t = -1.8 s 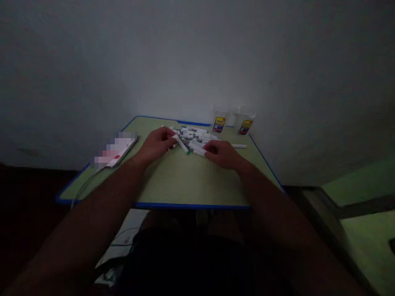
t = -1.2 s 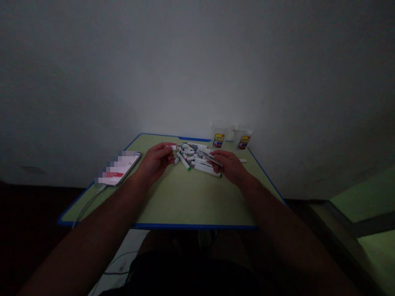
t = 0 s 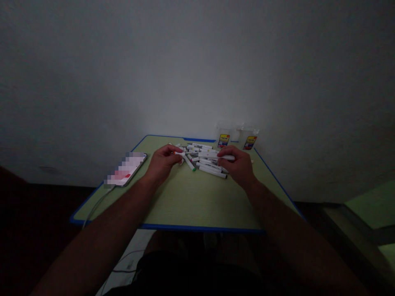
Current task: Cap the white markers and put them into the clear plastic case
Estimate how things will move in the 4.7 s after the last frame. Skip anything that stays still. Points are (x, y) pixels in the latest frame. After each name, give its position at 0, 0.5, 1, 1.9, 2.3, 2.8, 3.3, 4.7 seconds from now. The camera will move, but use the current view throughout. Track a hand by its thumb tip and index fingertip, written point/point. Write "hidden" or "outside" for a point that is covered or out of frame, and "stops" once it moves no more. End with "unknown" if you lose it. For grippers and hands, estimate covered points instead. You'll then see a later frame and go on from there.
white marker with orange end: (218, 156) (218, 157) (216, 157) (209, 157) (206, 156) (208, 154) (207, 154) (210, 153)
right hand: (218, 160)/(219, 156) (218, 160)/(218, 158) (216, 161)/(219, 159) (211, 159)/(216, 156) (212, 152)/(214, 157) (214, 157)/(216, 153) (212, 160)/(213, 154) (216, 156)/(214, 151)

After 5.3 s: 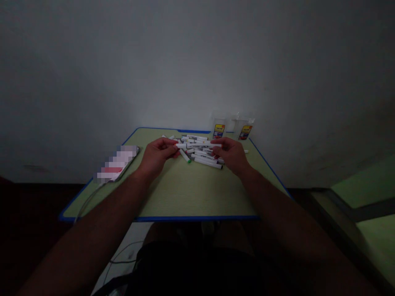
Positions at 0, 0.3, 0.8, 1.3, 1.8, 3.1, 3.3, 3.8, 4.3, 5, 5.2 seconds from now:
white marker with orange end: (205, 145) (205, 145) (204, 144) (204, 145) (202, 143) (201, 148) (201, 148) (203, 146) (200, 153) (219, 141) (218, 145)
white cap with orange end: (181, 146) (182, 145) (181, 144) (180, 145) (179, 144) (179, 148) (179, 149) (181, 145) (184, 148) (204, 154) (196, 154)
left hand: (180, 147)/(176, 144) (180, 148)/(176, 143) (179, 145)/(176, 144) (179, 146)/(176, 145) (179, 146)/(175, 142) (178, 149)/(173, 148) (179, 149)/(174, 148) (179, 146)/(176, 144) (185, 147)/(181, 144) (189, 154)/(186, 151) (190, 158)/(188, 154)
right hand: (211, 148)/(210, 143) (211, 149)/(210, 143) (210, 145)/(211, 142) (210, 144)/(211, 142) (212, 143)/(212, 141) (210, 149)/(209, 145) (209, 149)/(210, 146) (211, 147)/(212, 144) (203, 159)/(203, 156) (206, 145)/(211, 147) (206, 148)/(212, 145)

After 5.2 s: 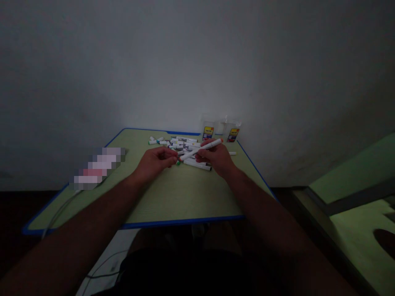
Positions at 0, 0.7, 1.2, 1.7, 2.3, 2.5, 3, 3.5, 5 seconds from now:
white marker with orange end: (207, 147) (198, 146) (196, 145) (233, 119) (239, 116) (232, 121) (229, 125) hidden (228, 124)
white cap with orange end: (185, 156) (177, 153) (174, 152) (216, 120) (231, 125) (227, 132) (225, 136) hidden (224, 136)
left hand: (179, 160)/(177, 156) (175, 158)/(173, 152) (173, 155)/(169, 150) (173, 156)/(174, 151) (174, 155)/(174, 152) (174, 155)/(174, 152) (175, 156)/(175, 153) (175, 156)/(175, 153) (156, 146)/(157, 144)
right hand: (195, 150)/(201, 147) (201, 145)/(204, 144) (204, 142)/(205, 141) (247, 112)/(247, 115) (246, 104)/(246, 104) (237, 110)/(238, 110) (234, 118)/(234, 117) unknown

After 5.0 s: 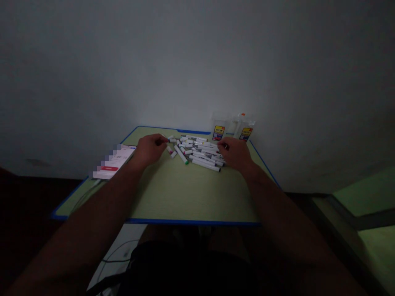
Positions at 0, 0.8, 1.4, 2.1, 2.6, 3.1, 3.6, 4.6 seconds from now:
white marker with dark end: (206, 164) (206, 164) (206, 164) (206, 164) (203, 172) stops
left hand: (166, 145)/(167, 143) (168, 150)/(173, 149) (169, 153)/(176, 151) (172, 153)/(178, 150) (174, 160)/(186, 155) (171, 153)/(176, 150) (167, 147)/(164, 149) (167, 148)/(169, 149)
right hand: (219, 147)/(216, 146) (218, 149)/(215, 148) (218, 149)/(215, 148) (220, 161)/(215, 160) (219, 158)/(214, 156) (220, 154)/(217, 151) (229, 148)/(226, 147) (223, 156)/(219, 153)

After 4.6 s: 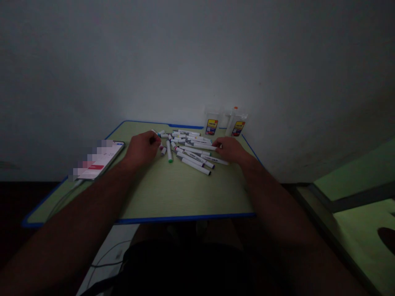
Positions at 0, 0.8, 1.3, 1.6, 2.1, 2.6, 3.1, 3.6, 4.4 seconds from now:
white marker with pink end: (204, 147) (209, 129) (210, 131) (211, 130) (210, 130) (205, 131) stops
left hand: (158, 142)/(160, 144) (160, 143)/(160, 144) (160, 143)/(160, 145) (165, 145)/(170, 146) (175, 151)/(182, 151) (176, 151)/(180, 153) (178, 152)/(182, 153) (177, 154)/(183, 152) (166, 134)/(165, 127)
right hand: (216, 149)/(212, 147) (216, 135)/(216, 133) stops

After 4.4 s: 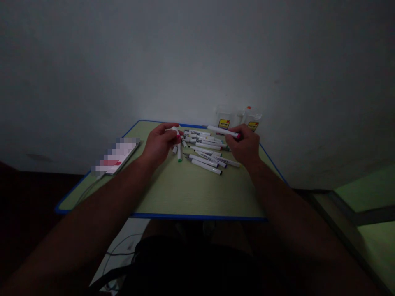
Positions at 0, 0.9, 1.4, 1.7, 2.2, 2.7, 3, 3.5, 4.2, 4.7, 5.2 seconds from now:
white marker with pink end: (223, 132) (221, 133) (219, 132) (218, 133) (219, 134) (218, 135) (218, 135) (221, 135) (222, 135) (219, 137) (214, 136)
left hand: (178, 133)/(178, 126) (176, 134)/(175, 130) (179, 137)/(174, 134) (181, 138)/(177, 134) (183, 142)/(179, 136) (184, 144)/(179, 138) (182, 142)/(179, 137) (180, 141)/(179, 136) (180, 141)/(179, 136) (180, 141)/(179, 136) (183, 139)/(179, 135)
right hand: (229, 136)/(229, 133) (226, 137)/(227, 134) (225, 132)/(227, 131) (224, 136)/(226, 130) (224, 137)/(226, 131) (223, 138)/(226, 131) (223, 139)/(225, 132) (223, 138)/(225, 133) stops

